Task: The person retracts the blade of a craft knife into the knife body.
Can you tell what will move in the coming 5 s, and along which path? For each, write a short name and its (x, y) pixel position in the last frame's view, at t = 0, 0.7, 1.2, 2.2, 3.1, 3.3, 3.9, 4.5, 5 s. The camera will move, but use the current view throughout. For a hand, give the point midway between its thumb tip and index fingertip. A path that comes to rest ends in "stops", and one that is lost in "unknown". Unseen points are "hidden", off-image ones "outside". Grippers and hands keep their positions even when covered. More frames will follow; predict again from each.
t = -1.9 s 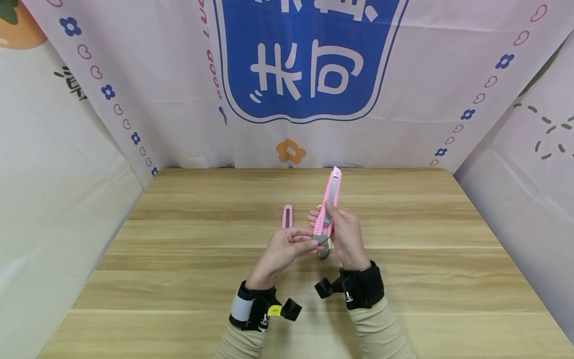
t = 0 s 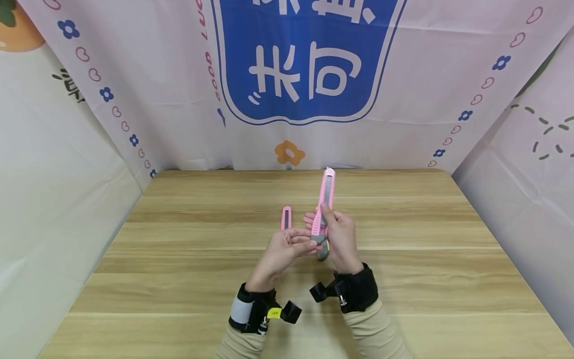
pink craft knife: (324, 206) (322, 206) (322, 206) (322, 205) (324, 204) (318, 205) (312, 208) (277, 206) (255, 216)
left hand: (307, 240) (307, 241) (307, 241) (305, 237) (308, 228) (309, 227) (301, 227) (268, 225) (247, 233)
right hand: (310, 206) (308, 207) (309, 208) (308, 208) (306, 209) (301, 211) (299, 213) (324, 203) (324, 203)

